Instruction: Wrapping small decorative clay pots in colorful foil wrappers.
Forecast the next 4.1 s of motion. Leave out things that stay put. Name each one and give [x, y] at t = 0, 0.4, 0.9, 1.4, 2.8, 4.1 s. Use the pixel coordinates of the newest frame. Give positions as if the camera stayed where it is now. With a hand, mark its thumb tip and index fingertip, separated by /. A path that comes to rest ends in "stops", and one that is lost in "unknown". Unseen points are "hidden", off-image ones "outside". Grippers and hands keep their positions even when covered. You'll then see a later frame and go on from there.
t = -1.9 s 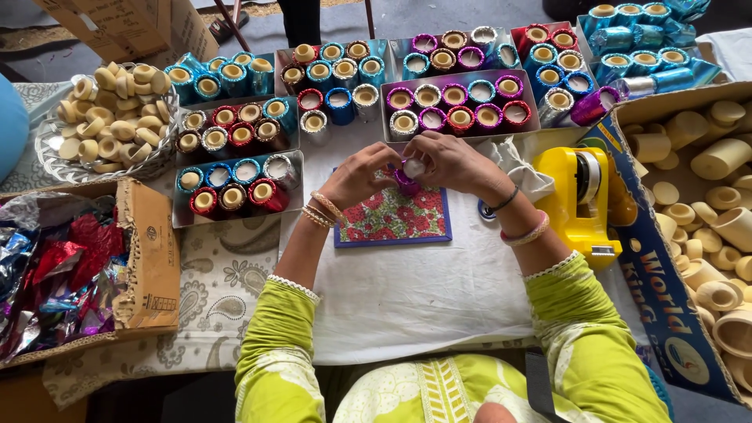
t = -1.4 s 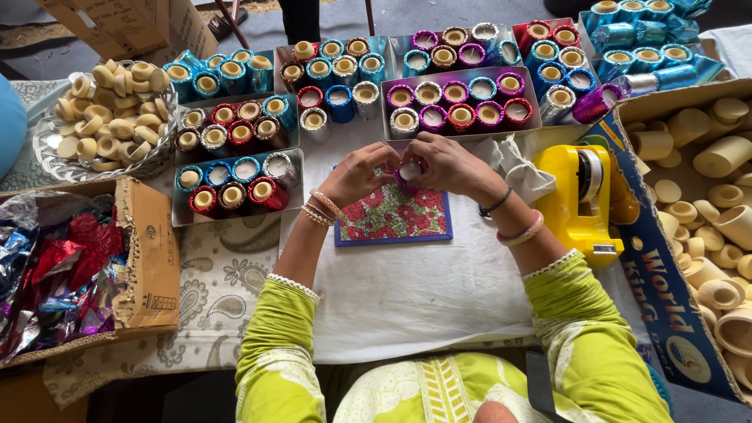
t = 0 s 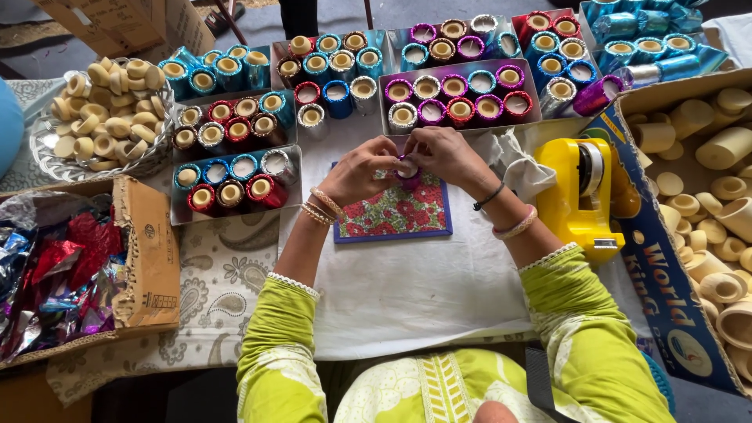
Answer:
purple foil-wrapped pot: [408, 172] [408, 172] [409, 174] [410, 173] [373, 147] hidden
left hand: [399, 185]/[411, 169] [402, 186]/[413, 173] [402, 189]/[408, 174] [401, 188]/[407, 175] [390, 162]/[381, 122] [377, 141]/[369, 111]
right hand: [409, 158]/[409, 149] [410, 164]/[409, 150] [409, 163]/[409, 153] [411, 160]/[412, 152] [445, 118]/[439, 110] [438, 128]/[450, 134]

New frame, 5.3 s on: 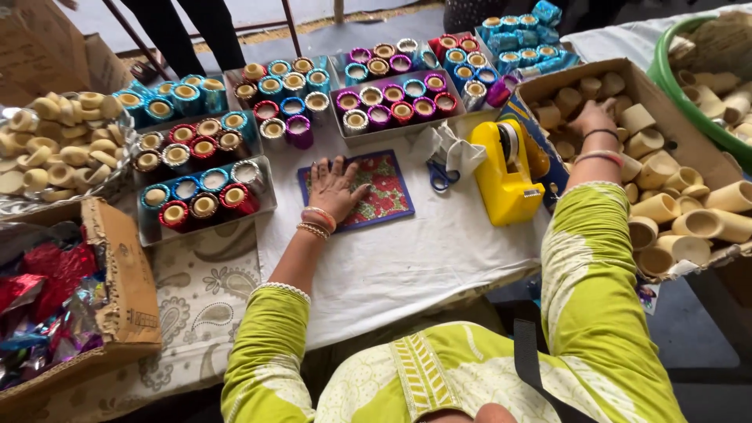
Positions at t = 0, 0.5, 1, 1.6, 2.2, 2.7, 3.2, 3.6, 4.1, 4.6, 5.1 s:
small bare clay pot with narrow mouth: hidden [582, 88] [365, 155] [366, 161] [368, 164] [371, 154] [579, 59] hidden hidden hidden hidden
small bare clay pot with wide mouth: hidden hidden hidden hidden hidden hidden hidden hidden [613, 51] [390, 135] [363, 148]
white wiping cloth: [450, 149] [450, 149] [450, 149] [450, 149] [450, 149] [450, 149] [450, 149] [450, 149] [450, 149] [447, 137] [444, 126]
left hand: [367, 185]/[354, 160] [363, 177]/[352, 157] [379, 163]/[377, 135] [378, 180]/[373, 147] [372, 192]/[377, 154] [384, 179]/[373, 139] [369, 162]/[367, 145] [354, 153]/[354, 143] [355, 150]/[356, 144] [393, 162]/[383, 121] [381, 158]/[363, 136]
right hand: [566, 121]/[593, 91] [565, 94]/[599, 70] [358, 187]/[349, 147] [372, 174]/[376, 159] [372, 170]/[376, 160] [369, 172]/[379, 147] [571, 76]/[601, 38] [636, 93]/[648, 80] [601, 65]/[622, 47] [407, 142]/[397, 116] [448, 119]/[452, 118]

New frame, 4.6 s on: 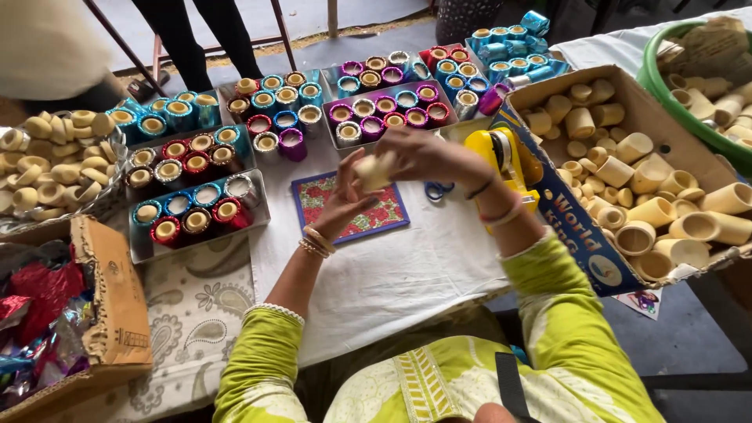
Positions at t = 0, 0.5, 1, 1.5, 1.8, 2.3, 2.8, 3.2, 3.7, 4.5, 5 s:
small bare clay pot with wide mouth: [374, 172] [348, 182] [346, 185] [336, 186] [333, 183] [333, 184] [341, 193] [342, 200] [329, 180] [354, 174] [355, 179]
white wiping cloth: [438, 160] [431, 155] [397, 374] [500, 353] [385, 243] [367, 211] [353, 201] [353, 197] [378, 176] [384, 185] [394, 177]
left hand: [379, 198]/[366, 157] [367, 192]/[348, 171] [364, 194]/[345, 174] [354, 197]/[336, 176] [353, 193]/[332, 171] [350, 192]/[329, 173] [354, 200]/[342, 183] [357, 212]/[348, 188] [351, 181]/[329, 166] [366, 183]/[349, 168] [373, 188]/[354, 169]
right hand: [391, 179]/[380, 153] [435, 149]/[439, 147] [416, 357]/[414, 350] [481, 355]/[464, 367] [388, 189]/[380, 188] [370, 204]/[354, 178] [355, 196]/[347, 188] [357, 200]/[355, 190] [368, 161]/[362, 154] [361, 166]/[352, 158] [373, 163]/[372, 165]

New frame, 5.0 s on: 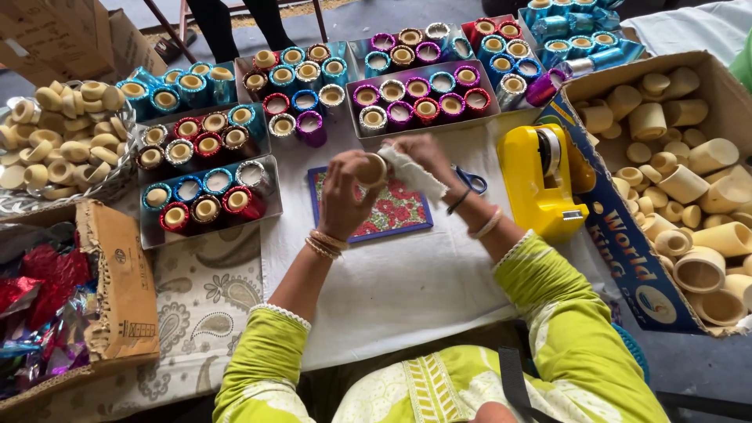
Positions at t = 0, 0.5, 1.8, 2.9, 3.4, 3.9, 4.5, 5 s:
small bare clay pot with wide mouth: [369, 172] [362, 175] [351, 199] stops
white wiping cloth: [412, 172] [464, 175] [447, 197] stops
left hand: [388, 183]/[368, 162] [377, 191]/[357, 151] [331, 198]/[322, 176] outside outside outside outside outside
right hand: [391, 151]/[391, 153] [455, 141]/[459, 134] [415, 174]/[424, 151] [419, 177]/[423, 151] [419, 178]/[424, 153] [419, 179]/[424, 153] [422, 184]/[423, 151] [299, 243]/[276, 216]

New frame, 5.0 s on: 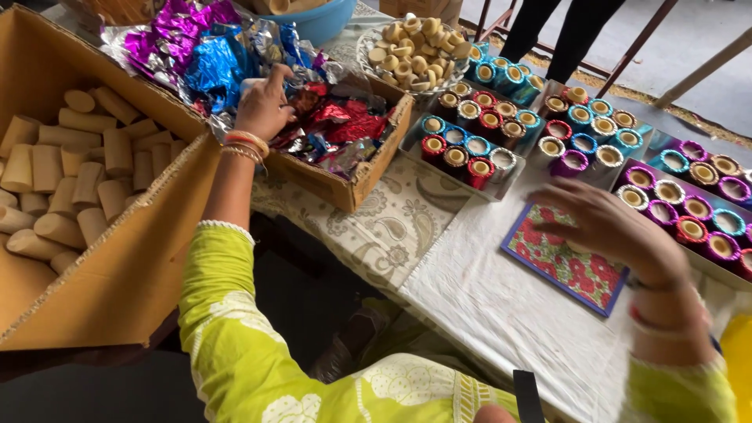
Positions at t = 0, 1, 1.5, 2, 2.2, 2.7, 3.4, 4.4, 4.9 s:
gold and silver foil sheet: hidden [321, 120] [316, 120] [321, 118] [340, 115] [509, 139] [642, 196] [643, 208] [649, 197]
left hand: [292, 110]/[292, 85] [289, 123]/[307, 113] [276, 109]/[298, 98] [275, 117]/[294, 107] [275, 114]/[294, 107] [292, 129]/[307, 106] [617, 145]/[616, 151] [600, 149]/[593, 153] [593, 129]/[572, 140]
right hand: [534, 228]/[529, 197] [336, 115]/[336, 113] [343, 137]/[342, 129] [355, 139]/[350, 128] [397, 130]/[383, 119] [602, 160]/[598, 154] outside outside outside

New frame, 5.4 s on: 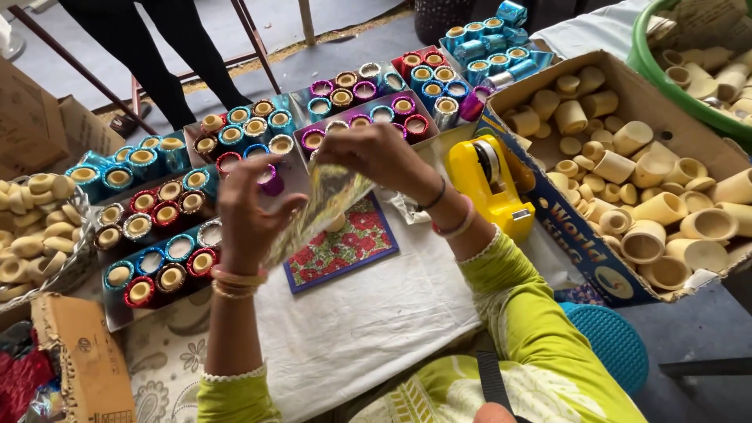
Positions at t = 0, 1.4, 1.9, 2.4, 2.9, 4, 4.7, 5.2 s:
gold and silver foil sheet: [320, 202] [276, 153] [292, 185] [292, 179] [293, 177] [294, 180] [295, 190] [297, 195]
left hand: [298, 189]/[273, 164] [232, 176]/[223, 168] [217, 180]/[225, 174] [226, 184]/[214, 167] [241, 176]/[221, 160] [263, 181]/[223, 158] [259, 181]/[214, 156] [274, 184]/[234, 158]
right hand: [323, 152]/[322, 150] [324, 137]/[329, 129] [333, 140]/[322, 138] [327, 141]/[322, 139] [325, 139]/[320, 138] [334, 127]/[321, 116] [334, 149]/[329, 145] [302, 166]/[297, 152]

